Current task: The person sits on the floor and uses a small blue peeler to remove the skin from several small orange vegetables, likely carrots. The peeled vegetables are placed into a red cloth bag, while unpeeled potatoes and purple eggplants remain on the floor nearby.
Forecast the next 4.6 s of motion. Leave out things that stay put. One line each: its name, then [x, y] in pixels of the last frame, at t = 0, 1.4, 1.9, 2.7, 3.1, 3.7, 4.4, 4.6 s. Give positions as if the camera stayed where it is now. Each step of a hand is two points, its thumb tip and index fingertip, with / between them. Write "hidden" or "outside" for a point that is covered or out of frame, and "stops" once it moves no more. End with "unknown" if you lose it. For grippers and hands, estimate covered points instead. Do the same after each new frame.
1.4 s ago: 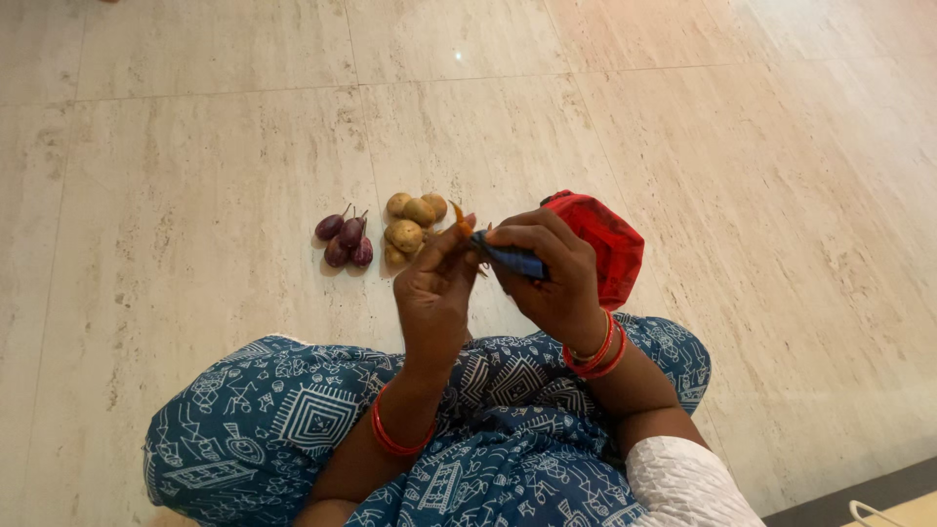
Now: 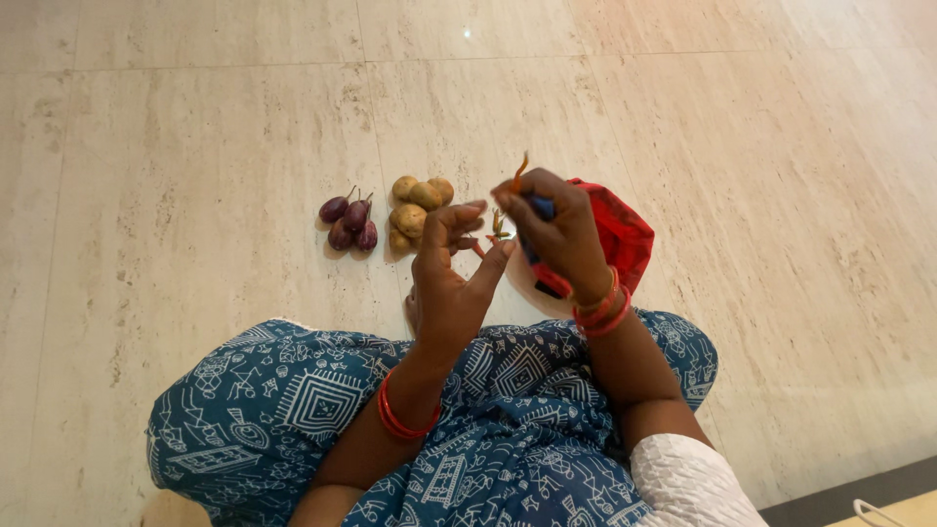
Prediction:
small blue cloth: [539, 214] hidden hidden hidden hidden hidden [635, 192] [582, 209]
small orange chili pepper: [517, 180] [467, 263] stops
long orange chili pepper: hidden hidden hidden hidden hidden hidden [602, 183] [541, 204]
left hand: [507, 241]/[476, 211] [619, 471]/[660, 460] [544, 262]/[550, 251] [539, 259]/[544, 248] [526, 239]/[534, 228] [510, 234]/[515, 223] [509, 231]/[511, 219] [511, 229]/[512, 208]
right hand: [503, 198]/[501, 199] [549, 249]/[559, 247] [525, 249]/[534, 248] [579, 219]/[588, 223] [590, 211]/[600, 223] [603, 223]/[614, 223] [605, 189]/[603, 165] [549, 218]/[548, 182]

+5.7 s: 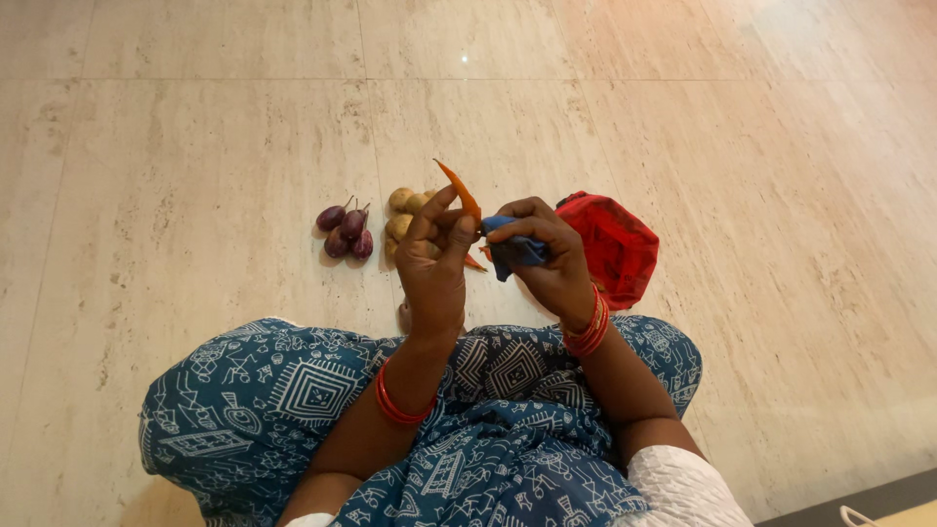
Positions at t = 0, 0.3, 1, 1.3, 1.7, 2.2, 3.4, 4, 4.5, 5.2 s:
small blue cloth: [512, 246] [522, 232] [514, 244] [529, 231] [519, 241] [544, 219] [521, 245] [528, 241] [521, 241] [530, 227]
long orange chili pepper: [463, 192] [472, 195] [463, 193] [486, 198] [483, 189] [516, 239] [480, 205] [498, 203] [490, 205] [501, 197]
left hand: [472, 221]/[457, 190] [476, 225]/[463, 194] [472, 223]/[461, 197] [486, 229]/[477, 198] [486, 233]/[470, 187] [515, 259]/[510, 202] [484, 235]/[473, 190] [492, 236]/[490, 199] [496, 239]/[488, 188] [507, 245]/[496, 195]
right hand: [496, 252]/[491, 236] [518, 241]/[522, 210] [505, 251]/[509, 229] [521, 238]/[532, 217] [505, 242]/[514, 227] [535, 227]/[547, 206] [518, 258]/[518, 236] [522, 253]/[526, 231] [510, 250]/[516, 231] [515, 238]/[530, 220]

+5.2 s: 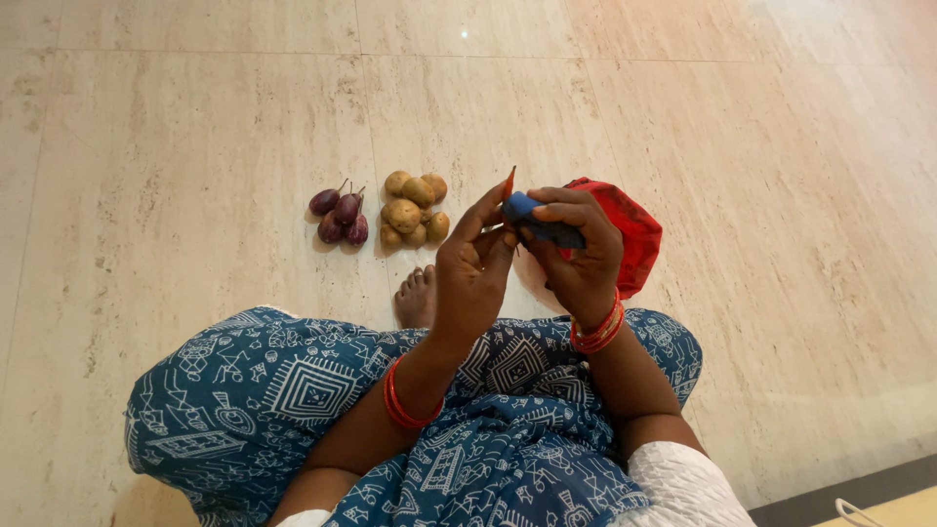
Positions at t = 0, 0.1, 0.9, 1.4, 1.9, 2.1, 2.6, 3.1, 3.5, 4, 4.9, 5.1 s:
small blue cloth: [539, 220] [529, 229] [547, 226] [534, 229] [539, 231] [540, 227] [540, 228] [530, 242] [524, 237] [521, 240] [528, 238] [533, 237]
long orange chili pepper: [508, 187] [493, 192] [505, 211] [467, 205] [479, 214] [484, 216] [477, 210] [459, 199] [466, 192] [480, 186] [493, 192] [498, 192]
left hand: [513, 238]/[504, 185] [501, 230]/[490, 180] [522, 242]/[534, 225] [482, 219]/[480, 189] [493, 223]/[492, 203] [500, 224]/[498, 206] [493, 223]/[492, 205] [476, 217]/[472, 189] [483, 217]/[474, 180] [484, 217]/[471, 177] [500, 230]/[487, 185] [510, 233]/[496, 182]
right hand: [522, 230]/[539, 212] [513, 238]/[526, 219] [529, 233]/[545, 216] [525, 238]/[530, 220] [523, 237]/[535, 221] [526, 236]/[539, 219] [525, 238]/[542, 219] [523, 250]/[526, 230] [510, 248]/[523, 225] [512, 249]/[517, 228] [520, 249]/[522, 225] [527, 247]/[528, 224]

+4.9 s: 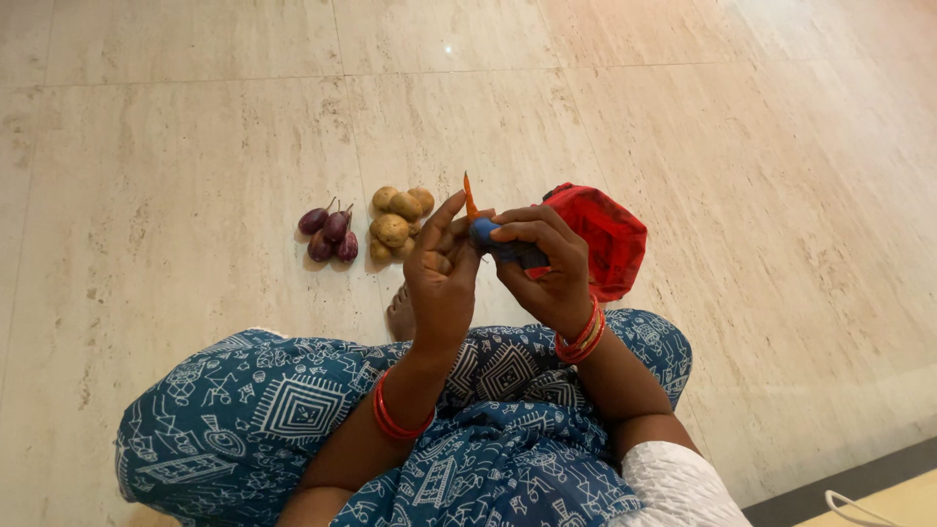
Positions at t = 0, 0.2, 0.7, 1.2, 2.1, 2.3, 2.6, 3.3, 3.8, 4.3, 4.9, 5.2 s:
small blue cloth: [505, 244] [510, 243] [503, 246] [532, 234] [561, 218] [577, 206] [499, 238] [503, 218] [494, 250] [516, 225] [545, 192] [561, 174]
long orange chili pepper: [470, 201] [485, 199] [486, 197] [565, 194] [552, 233] [513, 217] [480, 218] [425, 218] [485, 209] [477, 197] stops
left hand: [480, 237]/[464, 194] [490, 240]/[472, 191] [472, 235]/[453, 189] [508, 254]/[501, 203] [506, 254]/[497, 211] [479, 241]/[470, 205] [475, 236]/[468, 207] [467, 227]/[456, 200] [443, 226]/[439, 203] [443, 230]/[441, 215] [451, 231]/[453, 220] [450, 232]/[450, 221]
right hand: [499, 255]/[498, 232] [505, 253]/[503, 231] [501, 259]/[496, 236] [514, 238]/[525, 217] [543, 221]/[562, 204] [563, 208]/[585, 190] [481, 245]/[491, 226] [467, 243]/[475, 217] [475, 238]/[481, 240] [467, 227]/[468, 214] [459, 251]/[451, 245] [563, 173]/[543, 163]

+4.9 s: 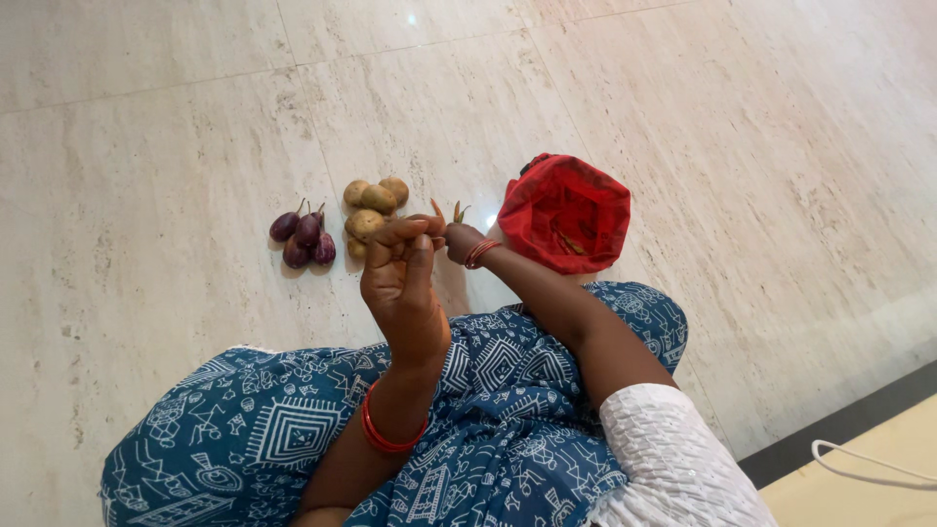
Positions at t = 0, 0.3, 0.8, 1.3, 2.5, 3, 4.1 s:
small blue cloth: [524, 178] [537, 159] hidden hidden [519, 224] [480, 245] [489, 245]
left hand: [424, 239]/[423, 228] [423, 240]/[420, 229] [443, 238]/[443, 228] [445, 236]/[445, 228] [464, 242]/[459, 219] [455, 238]/[449, 221] [448, 244]/[444, 217]
right hand: [444, 248]/[436, 242] [540, 157]/[518, 149] [541, 224]/[554, 215] [548, 210]/[558, 205] [513, 226]/[499, 206] [470, 259]/[465, 235] [476, 252]/[481, 232]

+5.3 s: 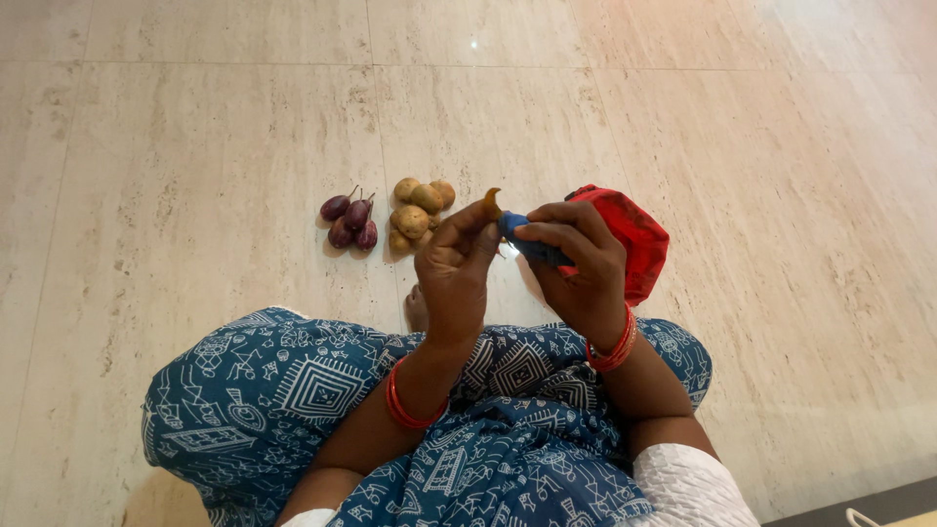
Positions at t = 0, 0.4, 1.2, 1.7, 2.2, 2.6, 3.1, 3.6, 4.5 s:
small blue cloth: [533, 240] [551, 231] [532, 243] [539, 236] [533, 243] [532, 250] [539, 242] [575, 229] [534, 237]
left hand: [499, 228]/[494, 199] [506, 232]/[499, 209] [493, 225]/[487, 200] [516, 240]/[508, 201] [493, 227]/[480, 186] [497, 228]/[494, 201] [486, 224]/[489, 210] [502, 226]/[499, 213] [500, 222]/[498, 211]
right hand: [520, 248]/[522, 227] [539, 234]/[547, 216] [518, 253]/[521, 229] [525, 237]/[531, 218] [520, 252]/[523, 230] [518, 258]/[516, 235] [523, 252]/[531, 229] [556, 220]/[562, 206] [502, 240]/[505, 224]

